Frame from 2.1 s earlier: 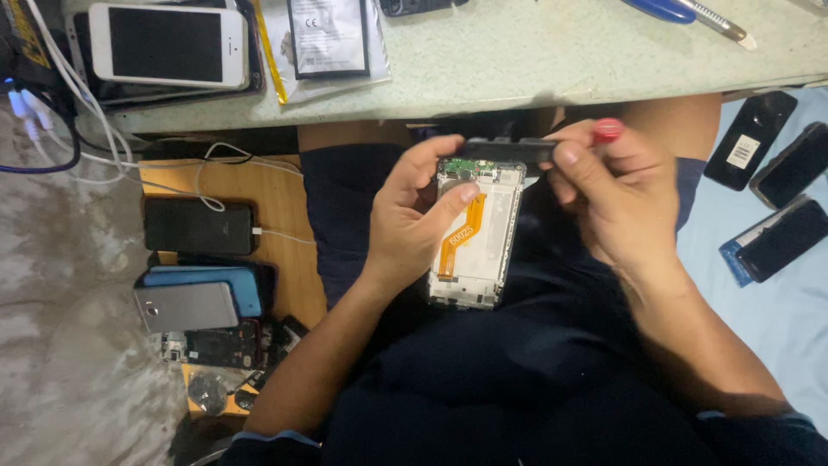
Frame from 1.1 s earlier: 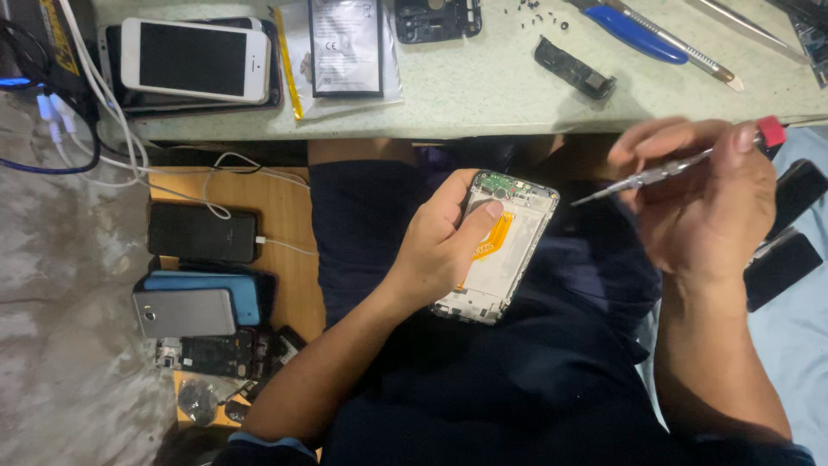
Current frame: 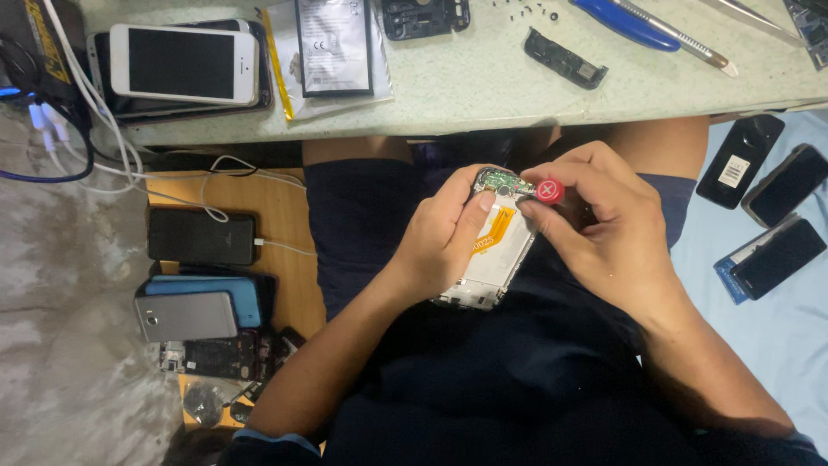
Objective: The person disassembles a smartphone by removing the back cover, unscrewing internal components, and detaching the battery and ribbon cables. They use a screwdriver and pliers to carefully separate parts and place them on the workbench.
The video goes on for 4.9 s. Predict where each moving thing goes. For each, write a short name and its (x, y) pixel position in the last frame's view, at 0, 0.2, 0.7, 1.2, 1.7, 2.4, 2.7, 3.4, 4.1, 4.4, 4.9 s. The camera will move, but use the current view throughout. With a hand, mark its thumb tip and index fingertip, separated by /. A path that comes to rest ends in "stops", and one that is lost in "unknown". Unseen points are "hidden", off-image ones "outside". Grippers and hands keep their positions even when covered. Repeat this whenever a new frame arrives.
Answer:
opened phone frame with orange ribbon cable: (492, 243) (491, 243) (501, 247) (499, 241) (485, 185) stops
silver screwdriver with red cap: (541, 192) (539, 189) (558, 186) (643, 142) (624, 128) (572, 120) (542, 124) (520, 101) (546, 93) (552, 95) (560, 108)
small green circuit board: (505, 183) (505, 185) (513, 193) (508, 184) (482, 115) stops
left hand: (489, 197)/(504, 178) (490, 201)/(505, 178) (498, 209)/(511, 182) (489, 199)/(507, 181) (468, 138)/(477, 109) stops
right hand: (526, 209)/(529, 176) (526, 208)/(532, 181) (527, 206)/(546, 196) (619, 146)/(591, 165) (597, 122)/(671, 94) (539, 117)/(597, 81) (524, 124)/(546, 106) (512, 117)/(510, 83) (517, 119)/(533, 67) (518, 112)/(540, 60) (539, 109)/(574, 66)

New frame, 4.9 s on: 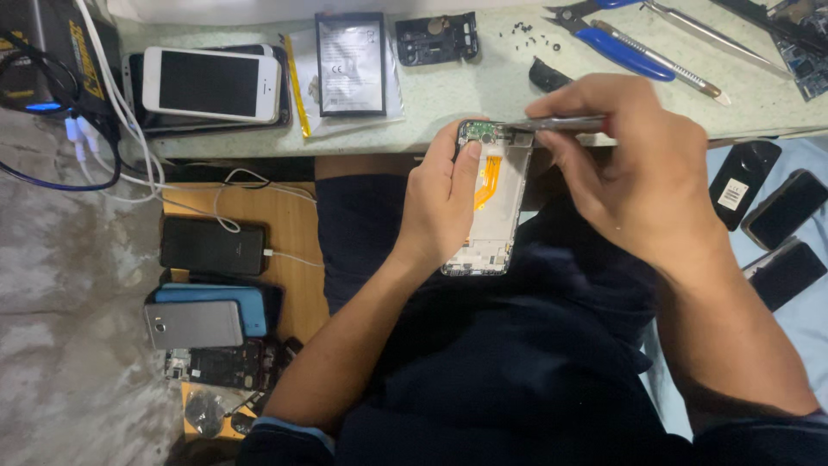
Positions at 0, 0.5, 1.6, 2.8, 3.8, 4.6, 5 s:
silver screwdriver with red cap: (567, 124) (594, 113) (539, 98) hidden (676, 51) stops
metal tweezers: (706, 32) (706, 32) (706, 32) hidden (600, 113) (548, 138) (549, 133)
right hand: (546, 125)/(579, 87) (587, 117)/(614, 118) (531, 103)/(528, 86) (687, 50)/(684, 34) (608, 133)/(607, 111) (563, 153)/(555, 135) (563, 149)/(558, 129)

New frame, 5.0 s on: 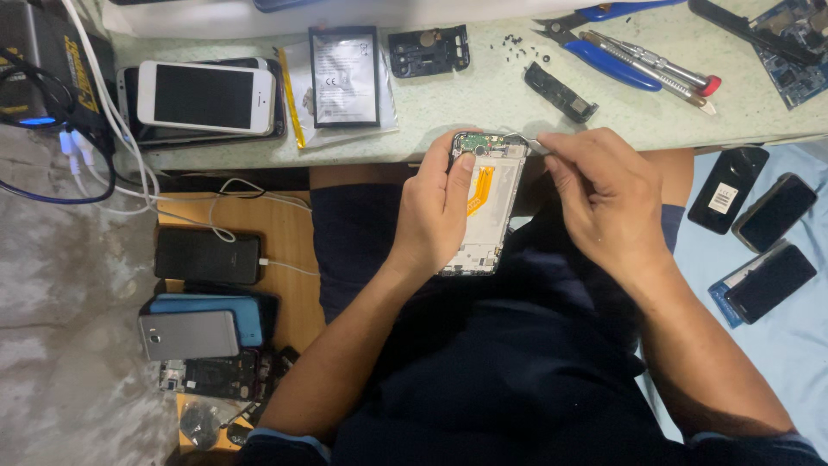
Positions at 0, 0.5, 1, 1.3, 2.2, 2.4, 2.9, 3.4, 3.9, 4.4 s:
metal tweezers: (536, 145) (548, 143) (507, 138) (505, 136) (512, 138) (509, 141) (500, 143) (517, 125) (511, 137) (537, 135)
left hand: (468, 157)/(476, 133) (467, 158)/(474, 131) (468, 155)/(471, 132) (467, 157)/(468, 131) (467, 155)/(468, 130) (467, 155)/(468, 132) (465, 156)/(466, 131) (463, 152)/(467, 127) (468, 150)/(464, 112) (476, 152)/(483, 133)
right hand: (552, 158)/(546, 139) (521, 157)/(527, 134) (500, 150)/(502, 133) (498, 148)/(504, 129) (492, 155)/(501, 130) (489, 154)/(501, 130) (493, 152)/(501, 137) (498, 146)/(496, 130) (506, 139)/(504, 124) (504, 151)/(508, 138)

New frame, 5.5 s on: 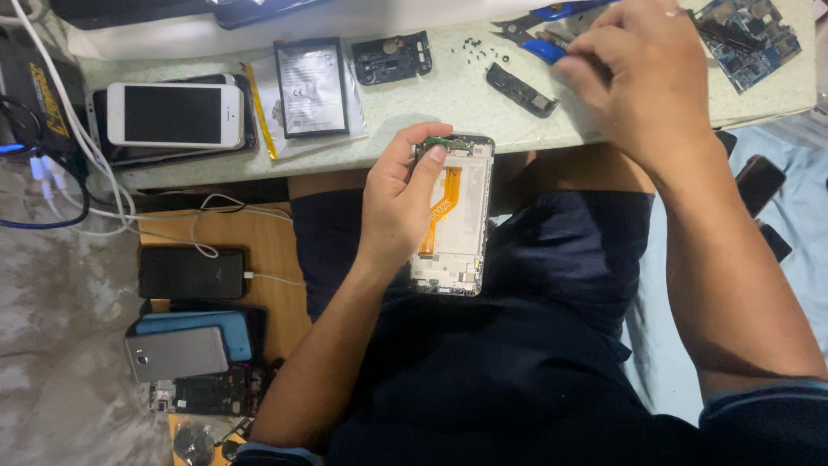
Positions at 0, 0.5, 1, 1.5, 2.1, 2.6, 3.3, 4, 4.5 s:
blue-handled cutting pliers: (546, 35) (578, 34) (683, 64) (519, 193) (496, 149) (490, 151) (489, 148) (482, 148) (480, 151)
left hand: (441, 155)/(454, 134) (440, 152)/(453, 134) (440, 151)/(453, 133) (443, 150)/(455, 134) (439, 142)/(452, 125) (442, 142)/(454, 124) (442, 138)/(452, 121) (435, 133)/(453, 127) (434, 132)/(452, 127)
right hand: (575, 74)/(583, 63) (587, 54)/(594, 43) (745, 86)/(701, 97) (518, 215)/(534, 167) (526, 151)/(498, 131) (520, 155)/(495, 131) (524, 157)/(494, 132) (516, 154)/(490, 133) (517, 155)/(491, 131)

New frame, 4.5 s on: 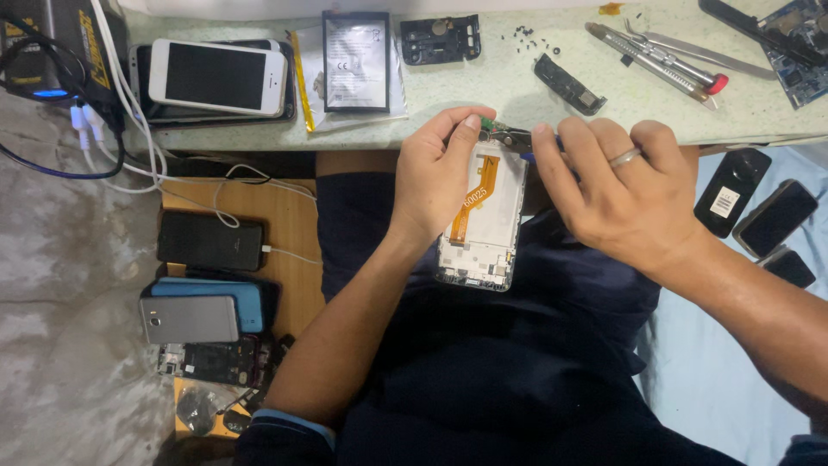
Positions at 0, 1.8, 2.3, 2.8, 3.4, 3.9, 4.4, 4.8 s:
opened phone frame with orange ribbon cable: (483, 211) (481, 211) (479, 211) (484, 212) (494, 219) (480, 221) (482, 242) (490, 251)
small green circuit board: (490, 126) (491, 126) (490, 123) (495, 123) (536, 134) (534, 123) (541, 114) (567, 104)
left hand: (477, 120)/(494, 117) (477, 124)/(494, 119) (473, 121)/(490, 115) (479, 123)/(495, 117) (492, 167)/(504, 134) (480, 171)/(489, 138) (485, 187)/(495, 158) (489, 206)/(505, 174)
right hand: (567, 150)/(545, 122) (671, 8)/outside unknown

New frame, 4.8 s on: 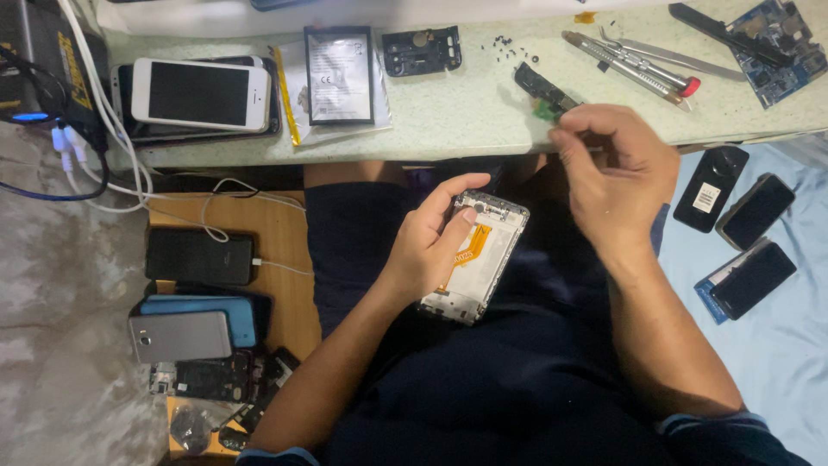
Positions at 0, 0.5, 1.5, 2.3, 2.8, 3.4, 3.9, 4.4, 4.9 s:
opened phone frame with orange ribbon cable: (474, 258) (475, 258) (471, 256) (471, 252) (467, 253) (467, 163) (460, 149) (460, 148) (463, 159)
small green circuit board: (543, 110) (492, 102) (488, 105) (482, 112) (483, 111) (590, 41) hidden hidden hidden
left hand: (472, 213)/(486, 180) (475, 215)/(489, 180) (479, 226)/(477, 172) (479, 226)/(478, 173) (476, 227)/(473, 175) (463, 141)/(448, 67) (454, 110)/(449, 52) (461, 114)/(456, 56) (469, 138)/(473, 87)
right hand: (560, 128)/(569, 125) (519, 115)/(520, 106) (565, 201)/(567, 182) (507, 121)/(511, 117) (509, 127)/(511, 123) (622, 66)/(622, 63) outside (585, 24)/(586, 27) (527, 156)/(519, 144)

